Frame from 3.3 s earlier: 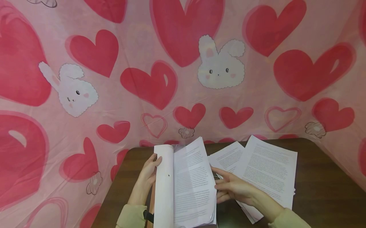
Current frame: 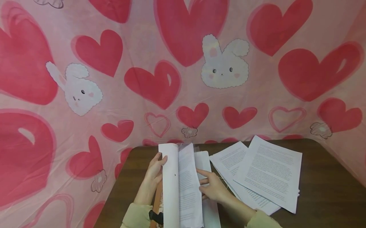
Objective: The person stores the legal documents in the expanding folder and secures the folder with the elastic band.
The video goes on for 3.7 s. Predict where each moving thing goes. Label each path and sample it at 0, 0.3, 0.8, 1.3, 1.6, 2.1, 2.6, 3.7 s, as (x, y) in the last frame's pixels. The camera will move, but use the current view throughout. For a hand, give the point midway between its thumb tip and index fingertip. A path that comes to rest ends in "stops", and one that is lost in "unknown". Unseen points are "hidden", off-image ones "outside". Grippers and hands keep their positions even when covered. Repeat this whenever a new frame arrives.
right hand: (197, 181) (199, 181) (205, 180) (228, 176) (243, 173) (269, 166) (280, 169) (289, 178)

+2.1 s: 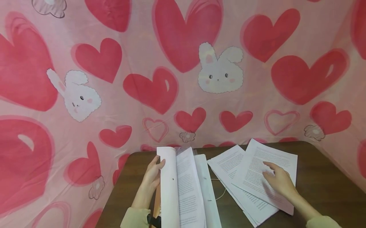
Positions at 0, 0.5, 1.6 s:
right hand: (266, 168) (276, 170) (286, 180)

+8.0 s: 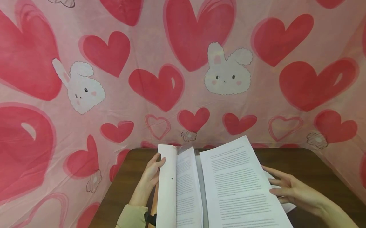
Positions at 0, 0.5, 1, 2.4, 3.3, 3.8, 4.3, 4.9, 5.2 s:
stack of printed documents: (238, 189) (233, 189) hidden (221, 185) (216, 186) (214, 186) (212, 187) stops

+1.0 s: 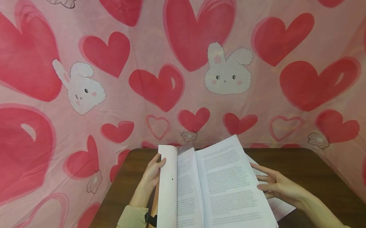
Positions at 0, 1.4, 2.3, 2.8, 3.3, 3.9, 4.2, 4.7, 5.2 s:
stack of printed documents: hidden (222, 185) (217, 186) (214, 186) (212, 187) (211, 187) (210, 187) stops

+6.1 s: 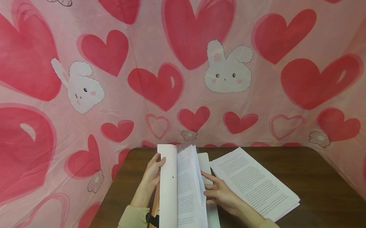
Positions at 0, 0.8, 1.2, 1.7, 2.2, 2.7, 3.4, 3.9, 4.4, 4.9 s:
right hand: (201, 184) (198, 186) (199, 185) (205, 182) (221, 179) (237, 175) (263, 172) (274, 176) (274, 181) (274, 190)

